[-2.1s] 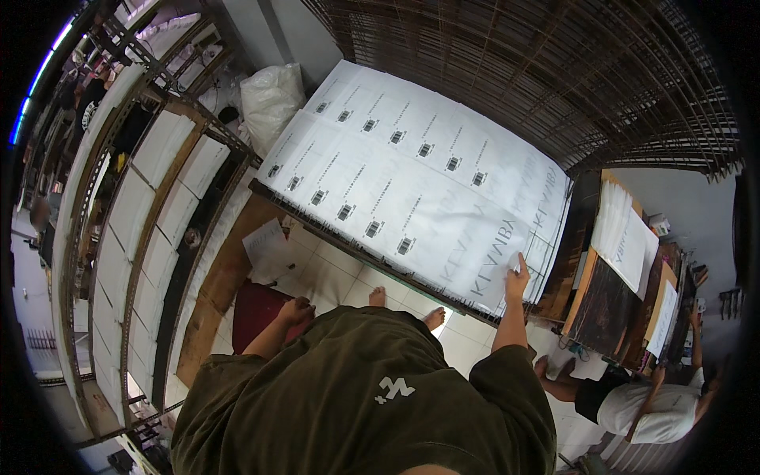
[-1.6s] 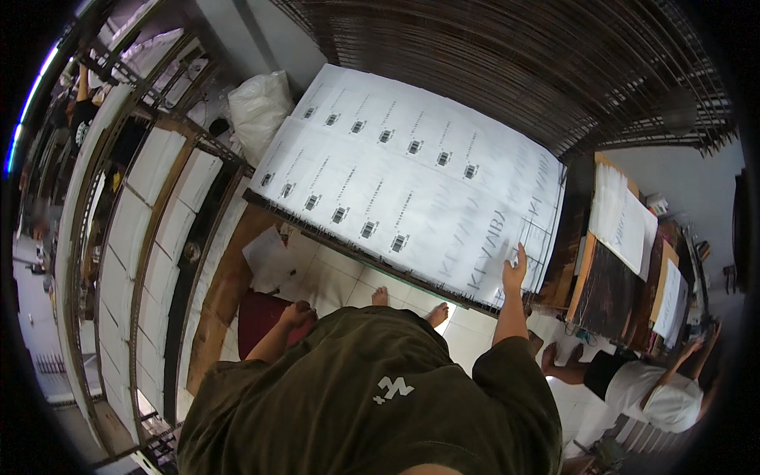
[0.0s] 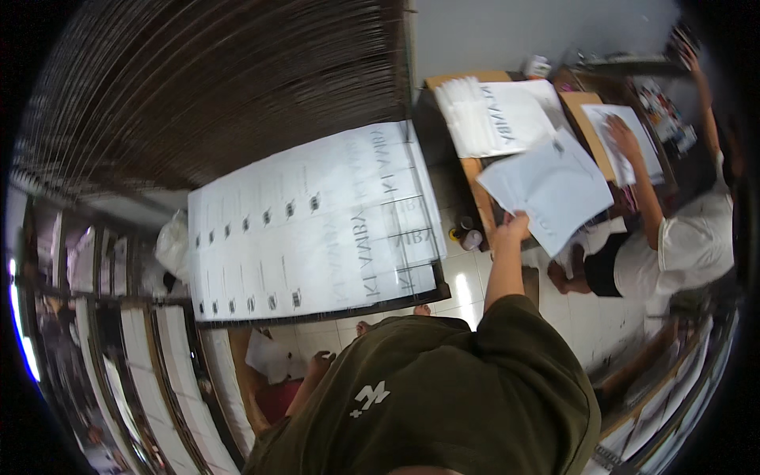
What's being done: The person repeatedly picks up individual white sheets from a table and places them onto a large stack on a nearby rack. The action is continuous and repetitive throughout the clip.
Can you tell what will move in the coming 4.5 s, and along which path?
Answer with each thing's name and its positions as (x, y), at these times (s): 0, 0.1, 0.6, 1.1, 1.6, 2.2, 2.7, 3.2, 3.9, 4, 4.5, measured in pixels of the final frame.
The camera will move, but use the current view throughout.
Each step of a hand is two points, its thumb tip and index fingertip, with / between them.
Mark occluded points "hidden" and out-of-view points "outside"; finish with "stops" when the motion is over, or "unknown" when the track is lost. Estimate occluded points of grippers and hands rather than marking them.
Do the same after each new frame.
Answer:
white KLAMBY printed sheet: (546, 190) (521, 205) (369, 241) (181, 282) (340, 259) (366, 256) stops
left hand: (333, 355)/(327, 351) (335, 349)/(329, 347) (330, 360)/(325, 359) (320, 358)/(317, 359) (317, 371)/(311, 370) (321, 374)/(316, 374) (319, 372)/(312, 371) (325, 364)/(320, 363) (344, 350)/(344, 347) (345, 348)/(343, 345) (342, 345)/(338, 339)
right hand: (525, 205)/(528, 206) (533, 209)/(547, 210) (442, 160)/(424, 139) (317, 209)/(280, 170) (427, 230)/(419, 204) (434, 239)/(428, 218) (431, 240)/(426, 217) (457, 249)/(463, 234) (490, 270)/(502, 248) stops

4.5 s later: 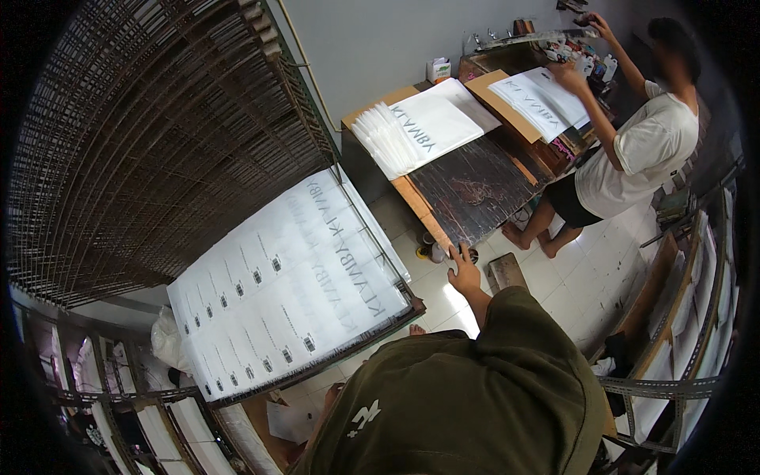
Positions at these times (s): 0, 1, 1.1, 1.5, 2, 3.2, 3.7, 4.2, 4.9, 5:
white KLAMBY printed sheet: (540, 101) (494, 147) (486, 157) (386, 216) (291, 208) (320, 223) stops
left hand: (348, 389)/(343, 384) (347, 383)/(341, 381) (348, 376)/(343, 374) (303, 277)/(345, 273) (238, 219)/(237, 215) (321, 287)/(311, 283) (313, 285)/(297, 280) (345, 352)/(338, 340) (322, 398)/(315, 398) (322, 393)/(314, 393)
right hand: (452, 272)/(453, 247) (508, 186)/(511, 185) (490, 191)/(494, 185) (402, 189)/(400, 168) (317, 151)/(313, 142) (389, 234)/(387, 223) (389, 236)/(392, 220) (441, 232)/(439, 211) (511, 195)/(517, 198) (524, 192)/(528, 196)

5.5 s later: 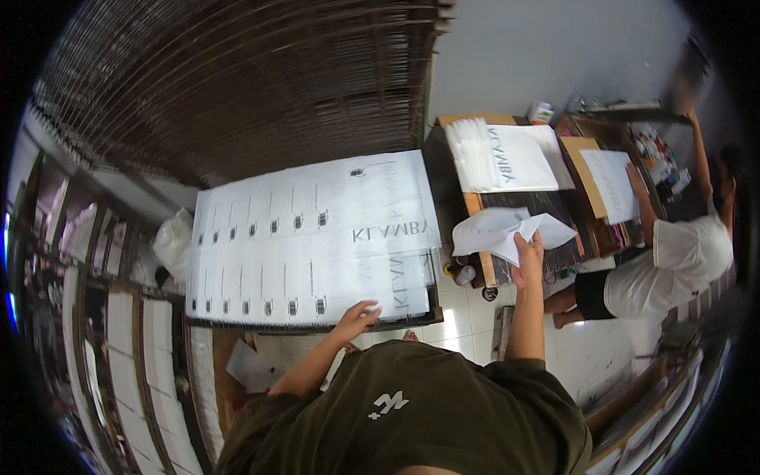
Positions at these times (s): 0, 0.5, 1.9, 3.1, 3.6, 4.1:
white KLAMBY printed sheet: (508, 234) (402, 236) (390, 231) stops
hinged wire drying shelf: hidden hidden hidden (292, 121) (321, 242) (300, 249)
left hand: (375, 307)/(375, 306) (335, 222)/(344, 228) (361, 291)/(353, 285) (224, 87)/(238, 83) (304, 316)/(314, 323) (329, 328)/(329, 334)
right hand: (517, 235)/(522, 223) (450, 197)/(442, 184) (446, 262)/(448, 249) (499, 287)/(504, 282) (513, 277)/(519, 275) (539, 255)/(532, 251)

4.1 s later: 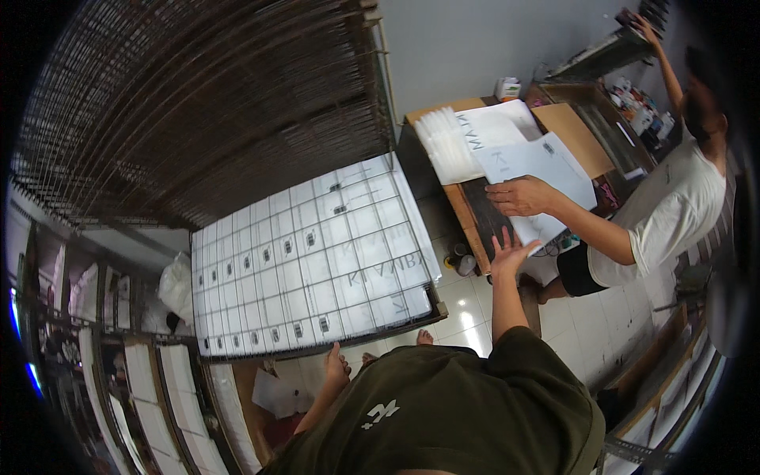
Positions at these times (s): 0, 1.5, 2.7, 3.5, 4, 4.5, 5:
white KLAMBY printed sheet: (540, 184) (281, 282) (176, 330) (222, 253) (225, 254) (228, 251) (218, 255)
left hand: (337, 344)/(338, 350) (248, 286)/(260, 282) (300, 432)/(302, 436) (302, 454)/(307, 460) (296, 447)/(299, 453) (298, 451)/(300, 457) (299, 440)/(302, 445)
right hand: (532, 235)/(525, 231) (237, 266)/(225, 231) (165, 280)/(156, 275) (254, 241)/(255, 227) (260, 241)/(259, 226) (261, 238)/(264, 223) (236, 315)/(231, 307)

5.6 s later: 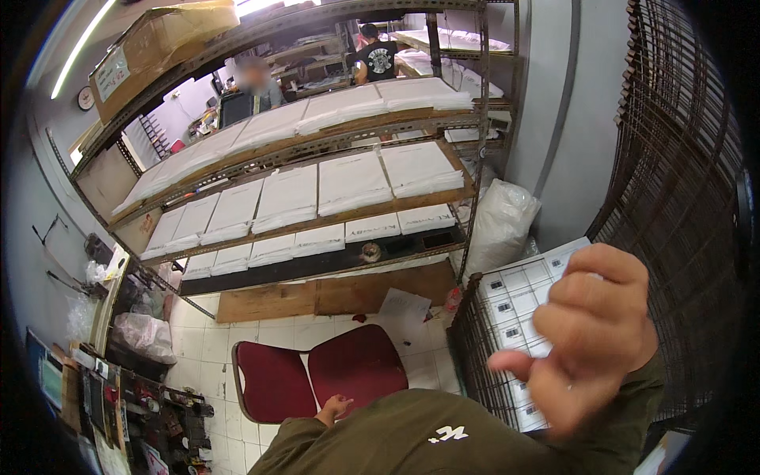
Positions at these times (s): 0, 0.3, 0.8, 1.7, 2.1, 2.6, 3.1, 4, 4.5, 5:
left hand: (352, 402)/(342, 401) (355, 389)/(347, 386) (349, 408)/(344, 410) (384, 401)/(377, 391) (467, 416)/(462, 410) (460, 392)/(457, 386) (431, 402)/(424, 389) (505, 366)/(507, 350) (490, 387)/(503, 370) (442, 414)/(436, 405)
right hand: (519, 340)/(569, 339) (351, 453)/outside (374, 456)/outside outside outside outside outside outside outside outside

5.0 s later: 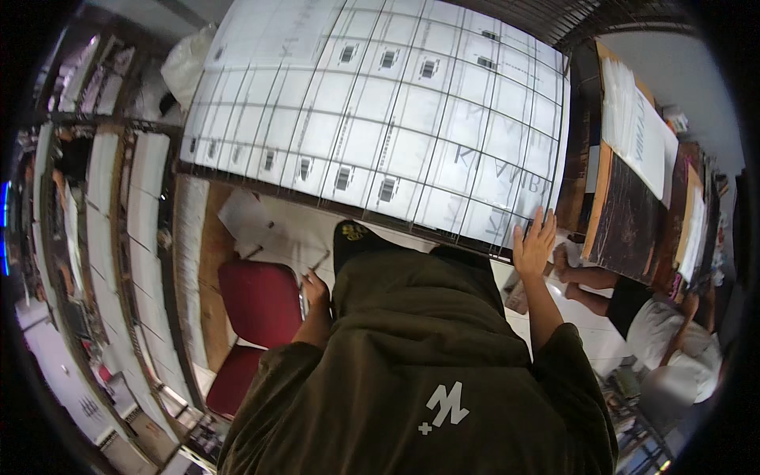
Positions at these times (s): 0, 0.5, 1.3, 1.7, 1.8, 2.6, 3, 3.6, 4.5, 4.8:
white KLAMBY printed sheet: hidden hidden hidden (708, 241) (708, 241) (708, 241) (637, 219) (628, 208) (604, 180) (648, 118)
left hand: (316, 267)/(306, 265) (251, 211)/(233, 202) (321, 248)/(309, 244) (303, 254)/(289, 240) (269, 233)/(261, 224) (324, 230)/(314, 221) (351, 262)/(341, 247) (347, 291)/(335, 291) (344, 305)/(331, 305) (344, 281)/(329, 280)
right hand: (521, 229)/(544, 210) (534, 243)/(558, 241) (554, 233)/(572, 216) (525, 256)/(548, 246) (524, 255)/(546, 252) (618, 248)/(618, 249) (615, 211)/(609, 201) (639, 122)/(640, 116) (712, 155)/(719, 128) (662, 85)/(636, 26)

